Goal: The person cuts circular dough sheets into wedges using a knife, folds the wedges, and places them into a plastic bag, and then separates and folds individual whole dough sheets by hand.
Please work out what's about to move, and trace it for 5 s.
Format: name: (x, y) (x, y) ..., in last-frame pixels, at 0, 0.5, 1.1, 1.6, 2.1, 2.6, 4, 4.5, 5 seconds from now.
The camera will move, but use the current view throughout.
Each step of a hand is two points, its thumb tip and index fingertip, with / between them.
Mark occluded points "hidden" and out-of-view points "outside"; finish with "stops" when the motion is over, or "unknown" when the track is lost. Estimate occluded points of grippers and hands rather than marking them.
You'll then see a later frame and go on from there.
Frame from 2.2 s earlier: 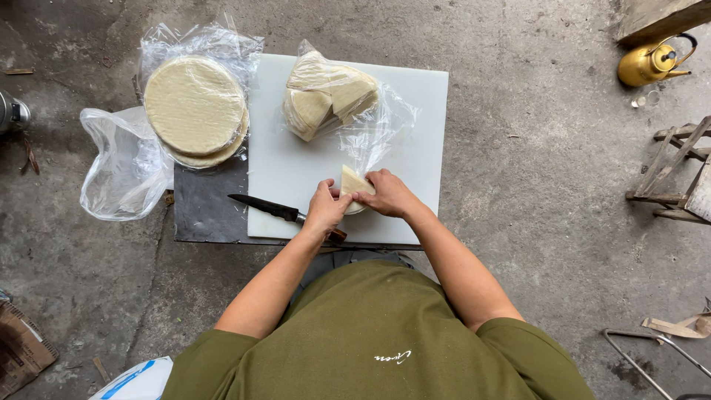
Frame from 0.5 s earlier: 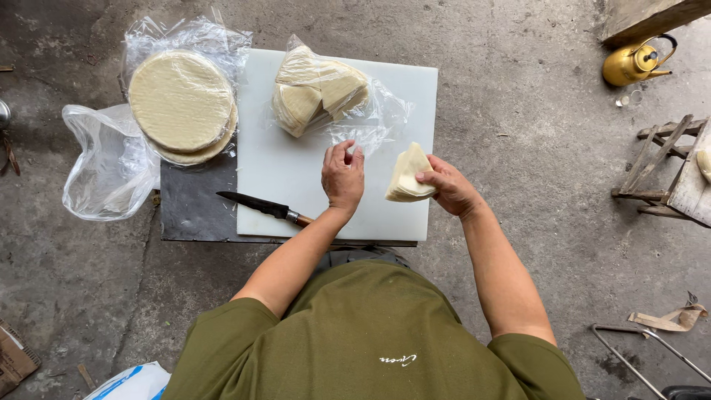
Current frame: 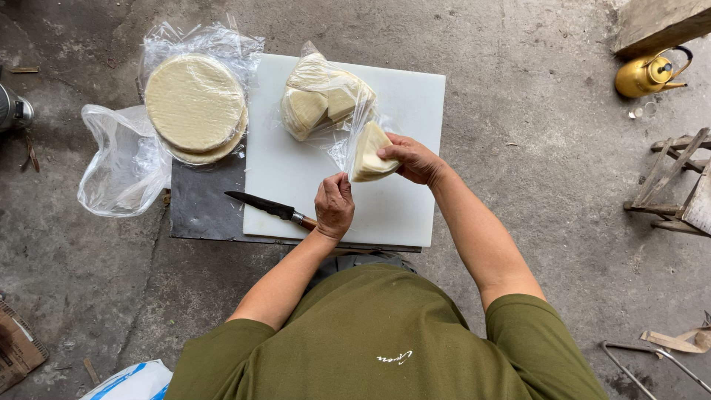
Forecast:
stack of dough wedges: (372, 154) (364, 148) (330, 155) (320, 145) (312, 144) (310, 140) hidden hidden hidden
clear plastic bag of dough wedges: (325, 98) (329, 107) (319, 111) (319, 110) (321, 105) (320, 104) (330, 109) (336, 127) (327, 126)
left hand: (347, 176)/(341, 176) (361, 194)/(356, 192) (357, 197)/(355, 195) (344, 193)/(335, 190) (338, 207)/(335, 205) (337, 212)/(337, 193) (332, 107)/(332, 66) (330, 112)/(299, 85) (354, 120)/(362, 117)
right hand: (378, 154)/(367, 139) (366, 145)/(360, 141) (330, 157)/(325, 147) (322, 143)/(336, 134) (317, 128)/(329, 126) (318, 120)/(333, 123) (323, 130)/(360, 126) (363, 122)/(381, 108) (355, 129)/(379, 111)

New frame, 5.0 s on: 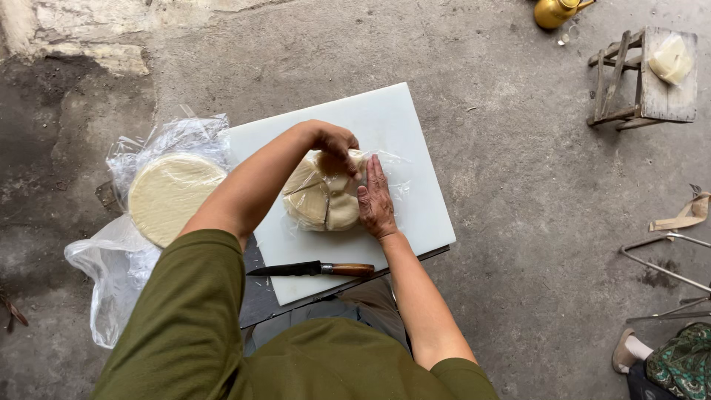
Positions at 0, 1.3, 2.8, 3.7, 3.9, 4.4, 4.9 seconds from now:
clear plastic bag of dough wedges: (327, 190) (324, 153) (580, 227) (661, 99) (663, 88) (642, 100) (650, 96)
left hand: (353, 177)/(350, 163) (317, 122)/(301, 106) (560, 210)/(532, 207) (639, 100)/(617, 106) (642, 89)/(620, 92) (613, 107)/(598, 108) (622, 107)/(604, 111)
right hand: (362, 189)/(371, 159) (345, 161)/(342, 151) (593, 232)/(554, 218) (654, 127)/(634, 121) (655, 113)/(644, 106) (640, 116)/(628, 115) (646, 113)/(633, 112)

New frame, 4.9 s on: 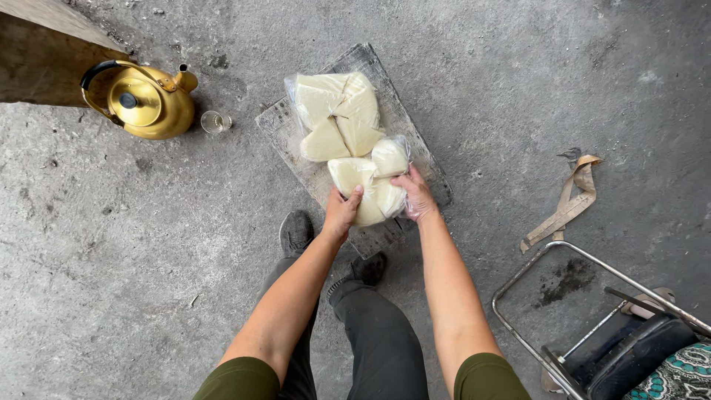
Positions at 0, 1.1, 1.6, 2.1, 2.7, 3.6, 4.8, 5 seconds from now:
clear plastic bag of dough wedges: (372, 182) (376, 190) (380, 189) (385, 185) (388, 186) (309, 212) hidden hidden
clear plastic bag of dough wedges: (336, 114) (338, 126) (339, 127) (343, 128) (349, 134) (251, 179) hidden hidden
left hand: (361, 185)/(355, 179) (333, 156)/(296, 132) (327, 134)/(283, 110) (336, 140)/(304, 113) (328, 160)/(293, 147) outside/(306, 385) outside outside
right hand: (394, 179)/(392, 157) (395, 189)/(416, 173) (398, 197)/(422, 203) (409, 189)/(431, 189) (377, 204)/(411, 187) (391, 374)/(378, 338) outside outside

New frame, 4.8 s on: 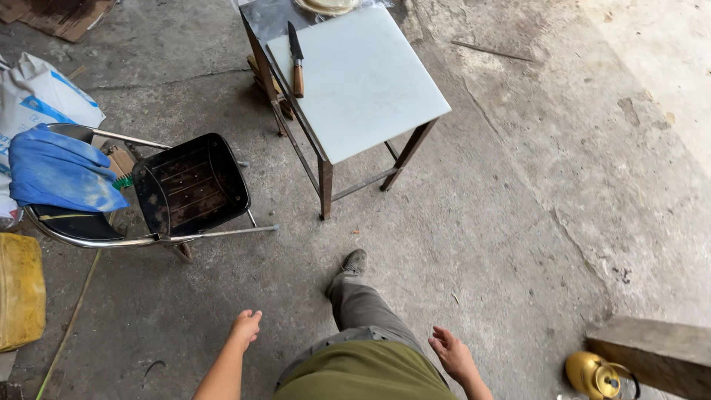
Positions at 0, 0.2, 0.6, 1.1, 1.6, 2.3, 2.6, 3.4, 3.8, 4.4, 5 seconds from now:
round dough sheets in clear plastic: (329, 4) (329, 4) (329, 4) (329, 4) (329, 4) outside outside outside outside (344, 27) (335, 44)
left hand: (268, 301)/(257, 300) (265, 275)/(255, 271) (234, 175)/(229, 171) (334, 64)/(334, 37) (339, 63)/(342, 45) (342, 54)/(348, 46) (336, 54)/(346, 48) outside outside (371, 71)/(369, 75) (366, 68)/(365, 77)
right hand: (428, 337)/(433, 325) (411, 245)/(415, 236) (344, 135)/(349, 119) (342, 158)/(357, 142) (343, 150)/(358, 135) (348, 149)/(362, 131) (344, 141)/(361, 126) (331, 33)/(380, 28) (390, 45)/(390, 49) (358, 72)/(369, 73) (368, 80)/(365, 91)

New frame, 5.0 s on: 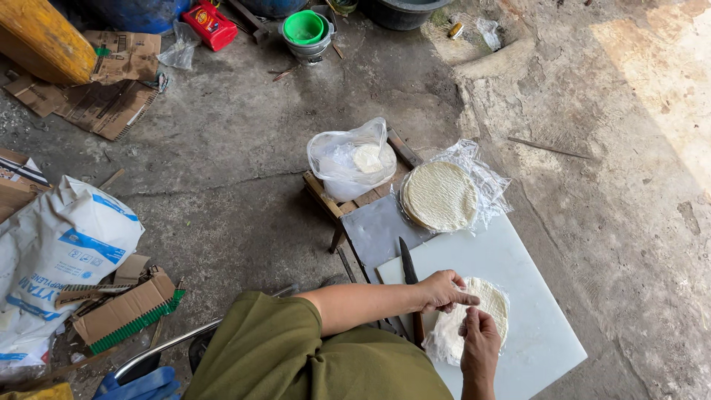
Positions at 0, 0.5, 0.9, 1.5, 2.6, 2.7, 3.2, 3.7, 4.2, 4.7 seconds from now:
round dough sheets in clear plastic: (471, 320) (478, 312) (455, 282) (478, 305) (481, 311) (481, 311) (470, 315) (466, 338) (474, 349) (479, 342)
left hand: (476, 298)/(462, 288) (461, 276)/(465, 276) (523, 286)/(519, 293) (525, 356)/(530, 358) (493, 260)/(491, 277) (486, 261)/(485, 275) (482, 255)/(476, 266) (484, 326)/(491, 317) (506, 293)/(493, 296) (480, 266)/(476, 275)
right hand: (474, 309)/(466, 315) (509, 320)/(509, 326) (504, 330)/(513, 322) (465, 313)/(491, 292) (440, 300)/(462, 273) (450, 305)/(474, 288) (484, 326)/(516, 340) (466, 329)/(489, 321) (488, 340)/(506, 343) (518, 350)/(526, 345)

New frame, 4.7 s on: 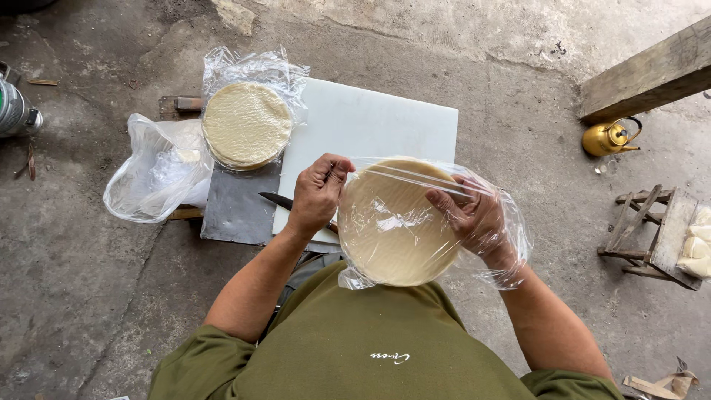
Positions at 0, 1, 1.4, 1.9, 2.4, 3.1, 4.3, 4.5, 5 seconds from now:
round dough sheets in clear plastic: (400, 222) (380, 159) (361, 129) (368, 142) (369, 155) (381, 170) (359, 198) (360, 193) (368, 194)
left hand: (349, 163)/(354, 171) (335, 150)/(330, 134) (318, 132)/(312, 117) (358, 133)/(345, 112) (386, 167)/(382, 162) (408, 181)/(412, 171) (337, 152)/(339, 157) stops
right hand: (428, 194)/(432, 181) (408, 178)/(422, 156) (395, 205)/(376, 186) (394, 163)/(401, 157) (411, 149)/(415, 155) (420, 183)/(403, 178) (374, 202)/(365, 180) (389, 197)/(396, 173) (397, 184)/(400, 182)

